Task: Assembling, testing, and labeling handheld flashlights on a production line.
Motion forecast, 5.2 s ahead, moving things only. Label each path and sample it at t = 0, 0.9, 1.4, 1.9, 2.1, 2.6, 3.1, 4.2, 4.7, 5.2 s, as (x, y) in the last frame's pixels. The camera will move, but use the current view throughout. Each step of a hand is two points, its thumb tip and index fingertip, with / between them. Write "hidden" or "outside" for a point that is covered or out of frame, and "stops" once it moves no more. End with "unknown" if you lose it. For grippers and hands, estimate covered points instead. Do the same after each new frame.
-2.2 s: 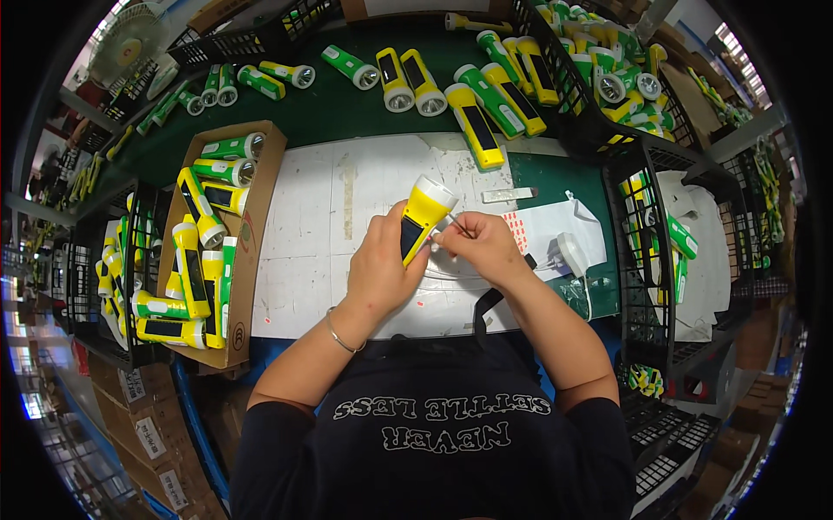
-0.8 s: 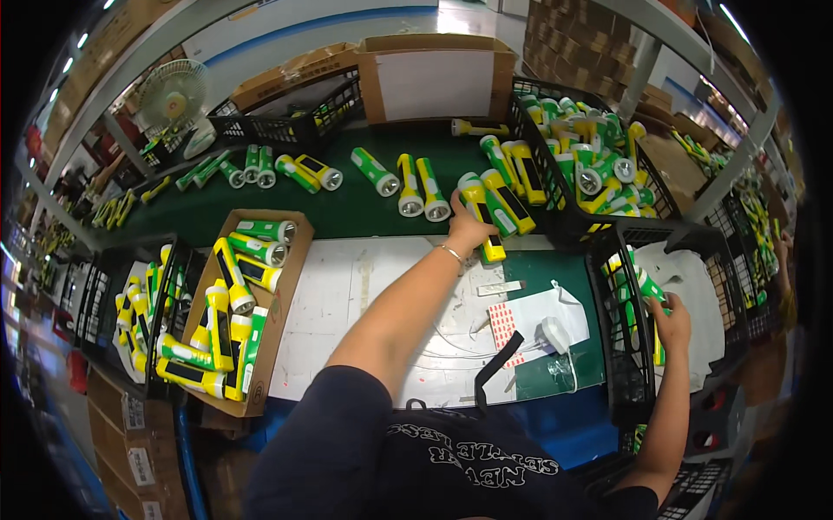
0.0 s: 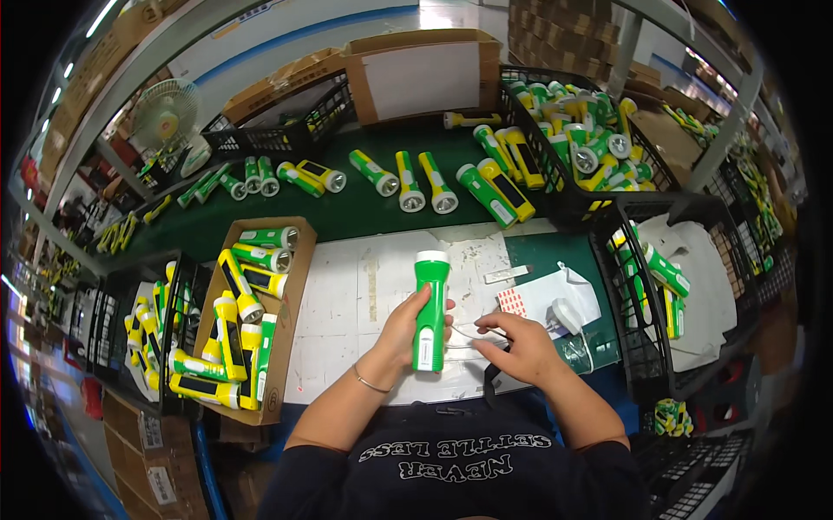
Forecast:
green and yellow flashlight: (431, 311) (432, 318) (432, 313) (439, 324) (433, 327) (414, 313) (428, 309) (649, 199) (665, 283) (664, 289)
green and yellow flashlight: (487, 195) (487, 195) (487, 195) (487, 195) (487, 195) (487, 195) (487, 195) (487, 195) (486, 216) (451, 284)
left hand: (424, 287)/(442, 295) (432, 298)/(443, 301) (421, 292)/(435, 291) (436, 345)/(432, 314) (391, 359)/(392, 332) (421, 341)/(406, 311) (436, 340)/(418, 307) (481, 250)/(475, 223) (490, 235)/(463, 198) (440, 256)/(464, 267)
right hand: (479, 346)/(482, 326) (453, 346)/(461, 345) (432, 354)/(459, 353) (459, 332)/(455, 290) (476, 342)/(465, 290) (441, 322)/(449, 305) (447, 318)/(450, 322) (640, 256)/(636, 263) (663, 284)/(676, 281) (624, 300)/(634, 282)

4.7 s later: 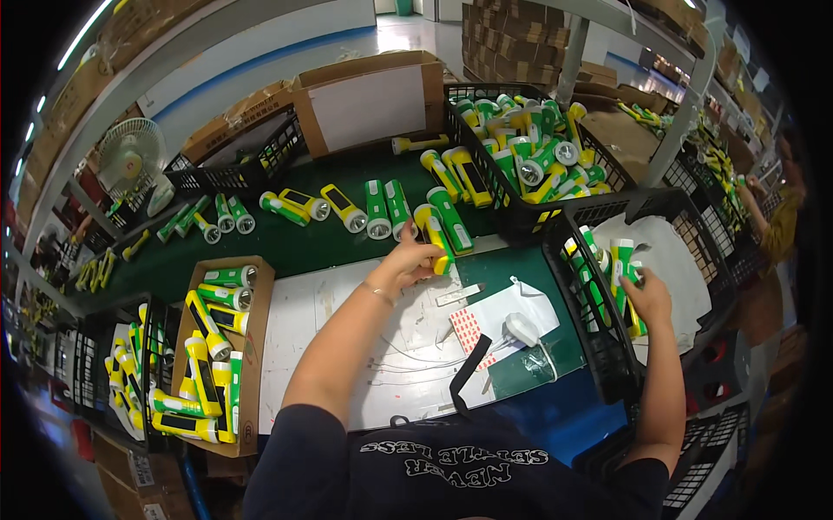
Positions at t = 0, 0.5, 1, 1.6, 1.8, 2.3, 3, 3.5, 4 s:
green and yellow flashlight: (433, 238) (402, 309) (392, 335) (412, 340) (416, 373) (411, 375) (392, 350) stops
left hand: (439, 255)/(411, 221) (389, 282)/(415, 290) (380, 308)/(405, 323) (393, 312)/(423, 315) (395, 313)/(418, 306) (422, 326)/(423, 316) (389, 328)/(399, 329) (366, 316)/(391, 317) (401, 341)/(396, 327)
right hand: (623, 281)/(637, 276) (576, 305)/(585, 286) (443, 363)/(451, 352) (408, 384)/(405, 373) (418, 417)/(405, 415) (399, 420)/(402, 425) (424, 376)/(423, 384) (418, 405)/(429, 401) (417, 344)/(446, 344)

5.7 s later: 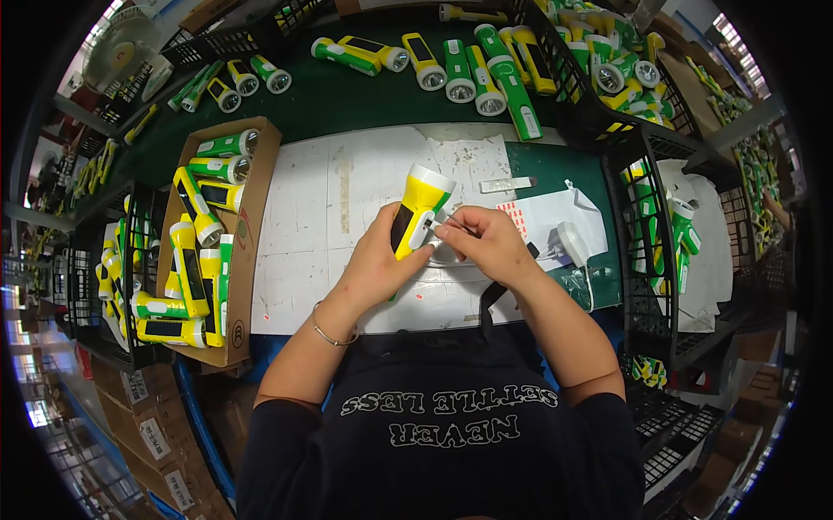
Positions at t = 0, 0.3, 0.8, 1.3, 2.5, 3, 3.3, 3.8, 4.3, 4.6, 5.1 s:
green and yellow flashlight: (415, 221) (419, 213) (396, 203) (696, 233) (706, 260) hidden hidden hidden hidden hidden hidden
green and yellow flashlight: (515, 97) (515, 97) (515, 97) (515, 97) (436, 206) (414, 229) (419, 238) (405, 229) (415, 244) (410, 249) (393, 257)
left hand: (428, 252)/(407, 210) (421, 244)/(400, 200) (413, 208)/(408, 182) (517, 160)/(501, 125) (410, 169)/(435, 186) (408, 192)/(427, 200) (400, 200)/(425, 204) (416, 209)/(416, 194) (379, 279)/(380, 244) (390, 291)/(388, 254) (385, 298)/(379, 265)
right hand: (438, 234)/(445, 243) (439, 232)/(447, 242) (436, 253)/(447, 232) (691, 235)/(698, 258) (535, 262)/(545, 227) (450, 257)/(459, 254) (438, 293)/(447, 289) (431, 249)/(469, 253) (468, 262)/(454, 201) (458, 270)/(438, 204) (447, 264)/(429, 199)

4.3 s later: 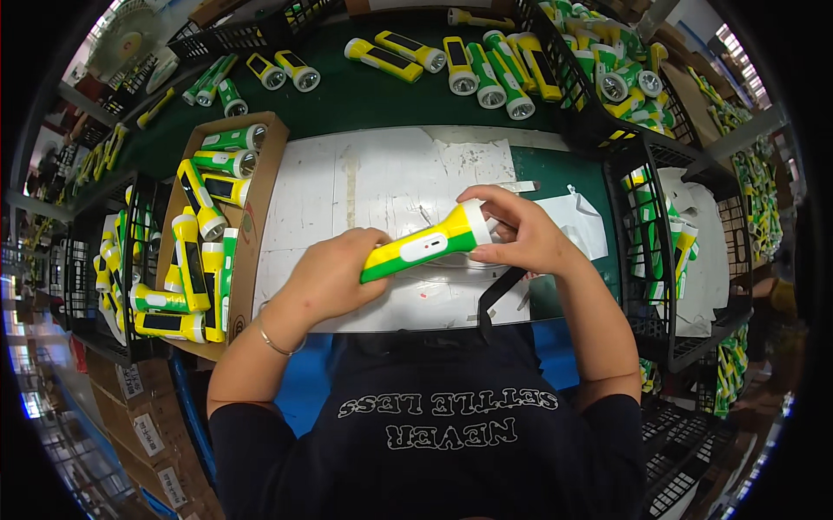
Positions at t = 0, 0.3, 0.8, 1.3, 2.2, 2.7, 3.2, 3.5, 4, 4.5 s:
green and yellow flashlight: (424, 242) (421, 247) (403, 256) (396, 228) (385, 202) (697, 197) (684, 226) stops
green and yellow flashlight: (458, 65) (458, 65) (458, 65) (458, 65) (458, 65) (458, 65) (463, 61) (439, 72) (433, 215) (428, 230)
left hand: (384, 278)/(386, 243) (395, 290)/(393, 253) (390, 297)/(384, 264) (413, 249)/(396, 219) (413, 212)/(396, 186) (467, 145)/(449, 113) (462, 97)/(456, 69) (423, 73)/(416, 59) (418, 179)/(441, 186) (424, 194)/(434, 193)
right hand: (473, 262)/(460, 202) (464, 269)/(445, 204) (452, 263)/(435, 199) (440, 227)/(442, 225) (449, 246)/(458, 233) (686, 221)/(693, 239) (676, 248)/(686, 253) (694, 239)/(705, 239) (588, 263)/(601, 231) (457, 268)/(464, 261)

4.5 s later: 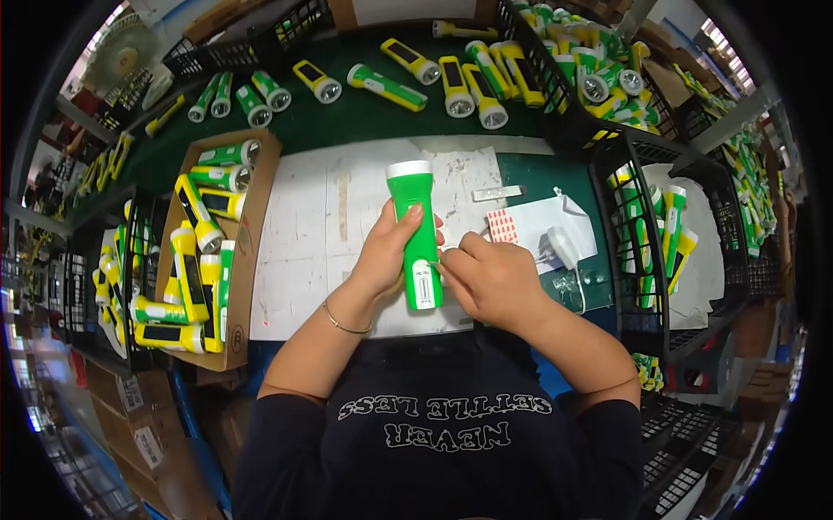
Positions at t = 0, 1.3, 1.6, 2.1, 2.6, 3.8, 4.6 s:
green and yellow flashlight: (416, 235) (414, 258) (382, 242) (378, 236) (408, 229) (389, 211) (452, 243)
white charging cable: (444, 270) (444, 270) (444, 270) (411, 269) (447, 263) (494, 243) (494, 243)
white paper sheet: (552, 231) (552, 231) (552, 231) (552, 231) (552, 231) (550, 238) (581, 233)
left hand: (414, 203)/(424, 203) (363, 301)/(363, 273) (389, 277)/(386, 247) (392, 264)/(373, 233) (410, 268)/(392, 227) (402, 249)/(382, 216) (430, 279)/(428, 229)
right hand: (447, 273)/(453, 266) (474, 271)/(460, 213) (434, 260)/(434, 227) (405, 269)/(410, 256) (428, 246)/(437, 252) (584, 220)/(580, 211) (487, 249)/(483, 190)

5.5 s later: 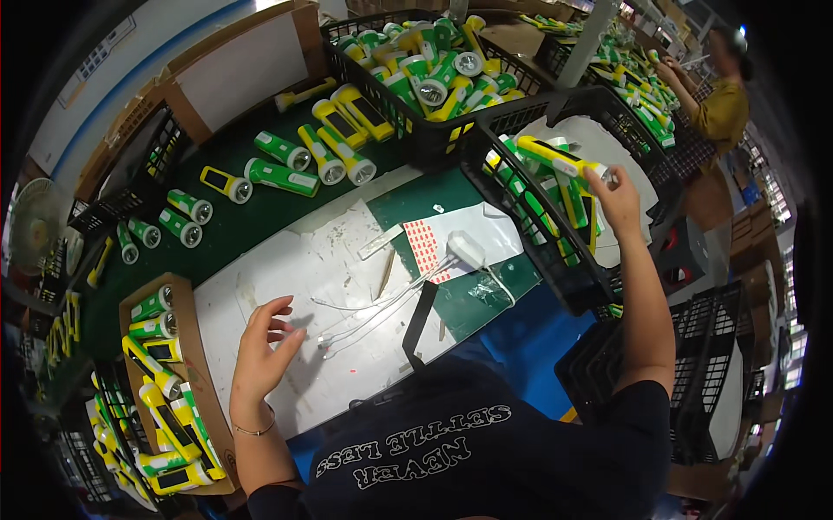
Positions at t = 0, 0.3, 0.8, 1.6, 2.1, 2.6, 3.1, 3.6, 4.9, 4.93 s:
green and yellow flashlight: (562, 159) (540, 177) stops
green and yellow flashlight: (346, 155) (346, 155) (356, 148) (331, 318) (323, 320) (326, 319) (312, 316) (312, 321) (300, 321) (302, 319)
white charging cable: (374, 308) (374, 308) (374, 308) (374, 308) (374, 308) (374, 308) (374, 308) (374, 308) (333, 328) (334, 330)
left hand: (301, 335)/(289, 302) (311, 326)/(300, 295) (322, 321)/(300, 287) (313, 297)/(331, 286) (302, 295)/(325, 297) (303, 303)/(322, 291) (280, 306)/(304, 294) (304, 304)/(302, 292) (316, 333)/(292, 312) (318, 331)/(293, 311)
right hand: (586, 172)/(600, 176) (519, 154)/(540, 131) (361, 160)/(373, 134) (374, 260)/(366, 267) (370, 312)/(371, 313) (354, 355)/(365, 349) (345, 351)/(353, 346) (332, 329)/(358, 319) (332, 308)/(337, 300) (333, 308)/(337, 302)

